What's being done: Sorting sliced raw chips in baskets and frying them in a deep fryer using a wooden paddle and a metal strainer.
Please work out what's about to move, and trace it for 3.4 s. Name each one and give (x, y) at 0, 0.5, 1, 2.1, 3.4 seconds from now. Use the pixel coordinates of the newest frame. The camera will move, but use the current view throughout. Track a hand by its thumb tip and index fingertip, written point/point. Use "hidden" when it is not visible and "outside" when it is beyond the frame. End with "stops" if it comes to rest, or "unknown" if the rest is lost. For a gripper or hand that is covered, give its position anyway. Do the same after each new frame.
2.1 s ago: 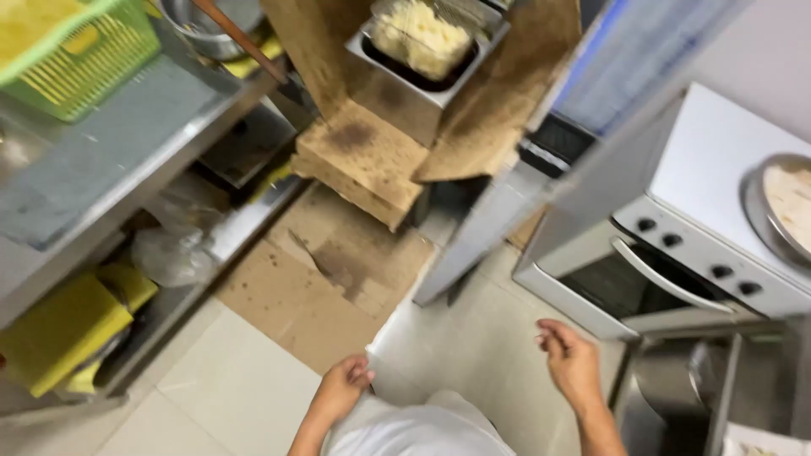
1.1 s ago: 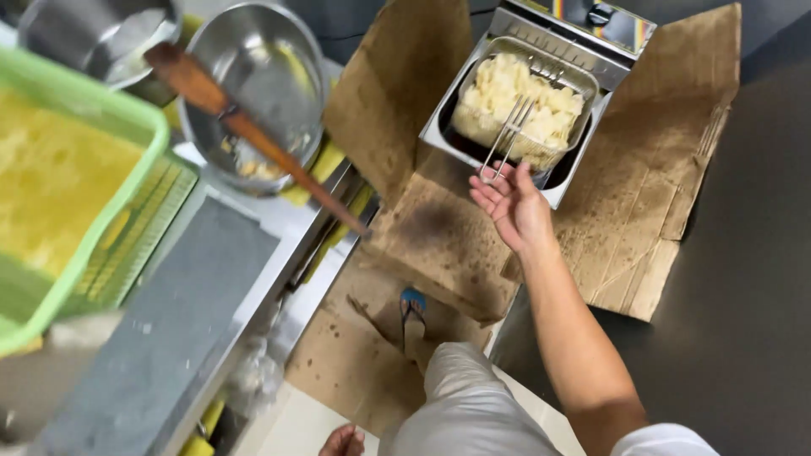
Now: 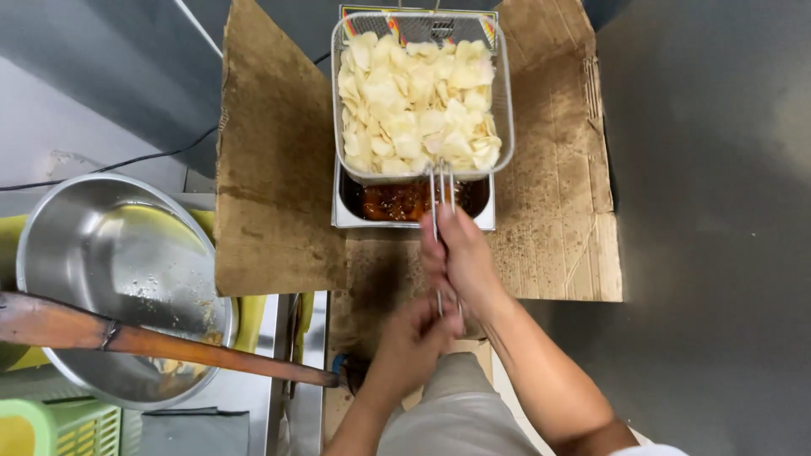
wire fryer basket of chips: (422, 101) (415, 125) (417, 132) (420, 126) (424, 141)
left hand: (453, 322)/(450, 330) (348, 383)/(350, 372) (311, 408)/(314, 395) (306, 431)/(309, 419) outside
right hand: (443, 207)/(426, 230) (441, 226)/(429, 247) (436, 228)/(427, 248) (440, 239)/(434, 260) (450, 230)/(451, 249)

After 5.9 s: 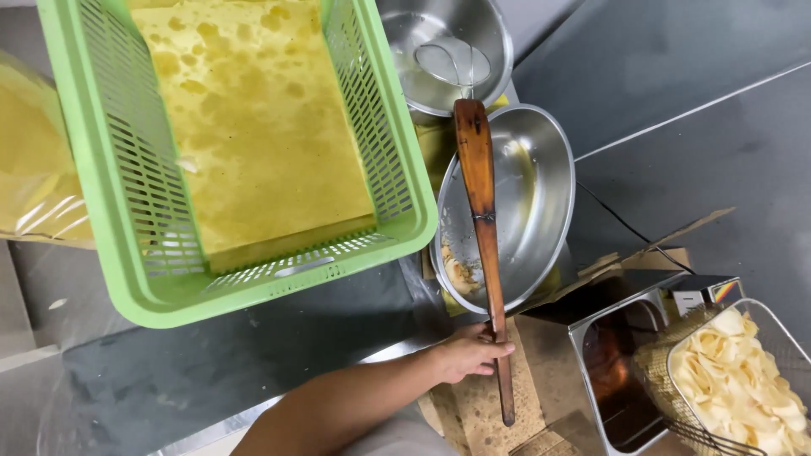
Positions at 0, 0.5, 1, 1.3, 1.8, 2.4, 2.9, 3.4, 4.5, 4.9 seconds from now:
wire fryer basket of chips: hidden (704, 177) (463, 26) (471, 44) (430, 50) (430, 50) (430, 50) hidden hidden hidden
wooden paddle with attached metal strainer: (484, 218) (538, 179) (465, 120) (508, 143) (635, 346) outside outside outside outside outside
left hand: (514, 349)/(507, 339) (516, 414)/(516, 398) (435, 377)/(432, 364) (461, 379)/(458, 360) outside (480, 448)/(474, 427) (410, 368)/(405, 344) (360, 300)/(347, 287) stops

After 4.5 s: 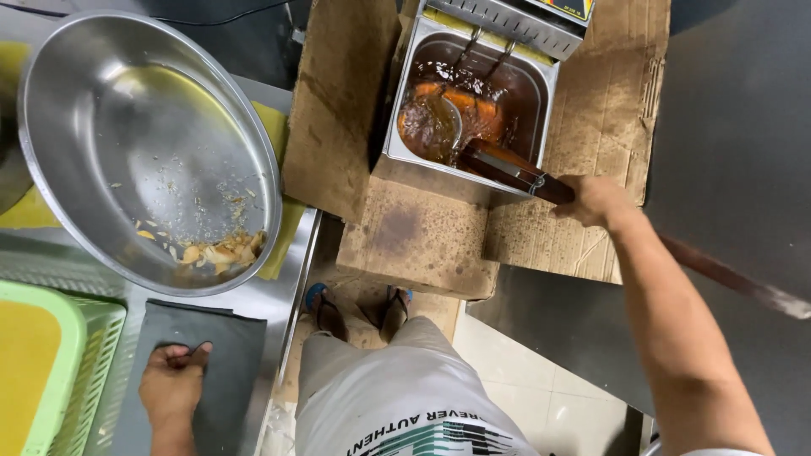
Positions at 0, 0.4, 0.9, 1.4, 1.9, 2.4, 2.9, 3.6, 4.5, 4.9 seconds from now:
wooden paddle with attached metal strainer: (540, 185) (544, 194) (612, 160) (563, 191) (564, 195) (598, 170) (538, 187) (629, 155) (560, 196) (624, 171)
right hand: (555, 214)/(554, 195) (566, 227)/(561, 203) (644, 190)/(630, 153) (585, 217)/(583, 187) (583, 228)/(579, 201) (629, 190)/(613, 162) (551, 216)/(553, 188) (659, 180)/(651, 149) (583, 226)/(576, 200) (643, 209)/(650, 175)

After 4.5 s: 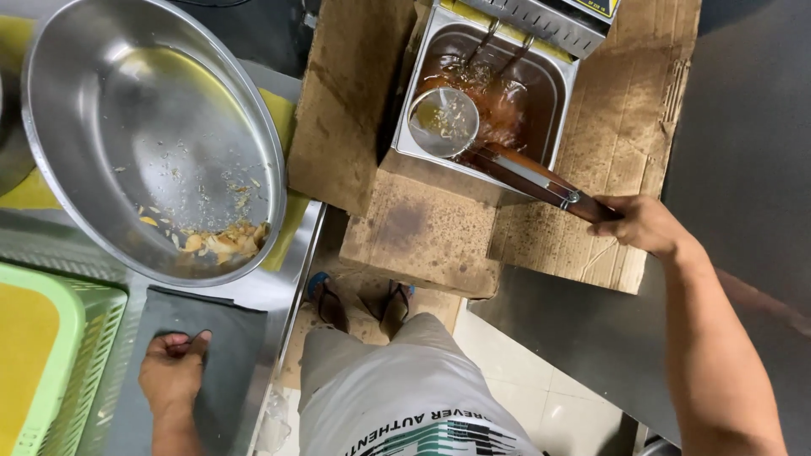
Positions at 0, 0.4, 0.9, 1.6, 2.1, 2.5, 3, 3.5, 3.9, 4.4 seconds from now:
wooden paddle with attached metal strainer: (570, 200) (639, 178) (577, 183) (584, 199) (633, 150) (595, 185) (560, 216) (562, 262) (543, 265) (496, 282)
left hand: (204, 335)/(186, 344) (203, 335)/(186, 345) (204, 336)/(186, 345) (204, 335)/(186, 343) (203, 335)/(185, 343) (205, 334)/(187, 342) (204, 331)/(185, 341) (203, 331)/(185, 338) (205, 328)/(189, 331) (211, 295)/(222, 281)
right hand: (592, 233)/(586, 205) (657, 219)/(667, 184) (584, 215)/(593, 185) (599, 237)/(599, 205) (665, 162)/(649, 139) (628, 215)/(619, 175) (577, 255)/(570, 225) (555, 294)/(570, 263) (534, 296)/(558, 275) (490, 327)/(509, 277)

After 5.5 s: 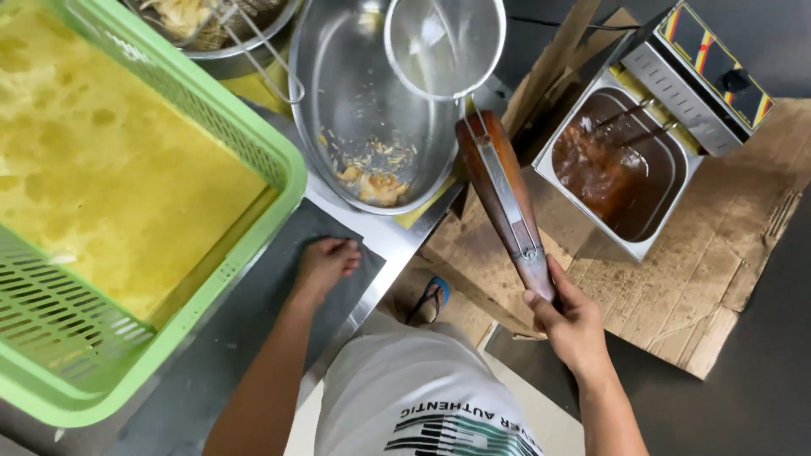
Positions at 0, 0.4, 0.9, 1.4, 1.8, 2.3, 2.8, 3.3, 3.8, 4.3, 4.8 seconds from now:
wooden paddle with attached metal strainer: (530, 255) (676, 255) (743, 243) (726, 253) (722, 258) (679, 234) (760, 240) (734, 255) (722, 259) (682, 257) (737, 297)
left hand: (353, 244)/(357, 249) (342, 239)/(339, 246) (334, 238)/(333, 248) (335, 236)/(334, 247) (335, 236)/(332, 247) (337, 236)/(335, 247) stops
right hand: (529, 295)/(549, 257) (665, 291)/(693, 265) (765, 275)/(750, 242) (748, 278)/(739, 250) (748, 281)/(736, 259) (694, 261)/(686, 238) (769, 271)/(780, 246) (755, 286)/(754, 253) (745, 288)/(739, 259) (700, 287)/(691, 261) (721, 329)/(740, 317)

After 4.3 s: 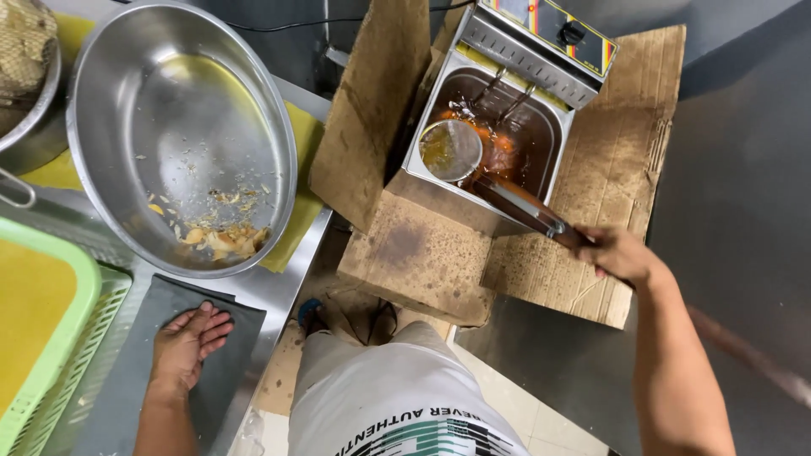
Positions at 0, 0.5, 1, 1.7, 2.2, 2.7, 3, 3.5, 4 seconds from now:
wire fryer basket of chips: (23, 53) (23, 53) (23, 53) (23, 53) (23, 53) outside outside outside outside
wooden paddle with attached metal strainer: (556, 229) (605, 260) (549, 281) (323, 259) (304, 261) (319, 267) (318, 263) (185, 215) (120, 225)
left hand: (210, 303)/(217, 311) (211, 305)/(218, 312) (218, 305)/(225, 307) (215, 309)/(225, 310) (79, 289)/(98, 250) outside outside outside outside
right hand: (576, 256)/(567, 230) (596, 296)/(613, 278) (534, 307)/(543, 300) (340, 301)/(341, 253) (326, 305)/(326, 256) (337, 313)/(341, 264) (336, 308)/(337, 262) (226, 264)/(222, 222) (202, 274)/(199, 255)

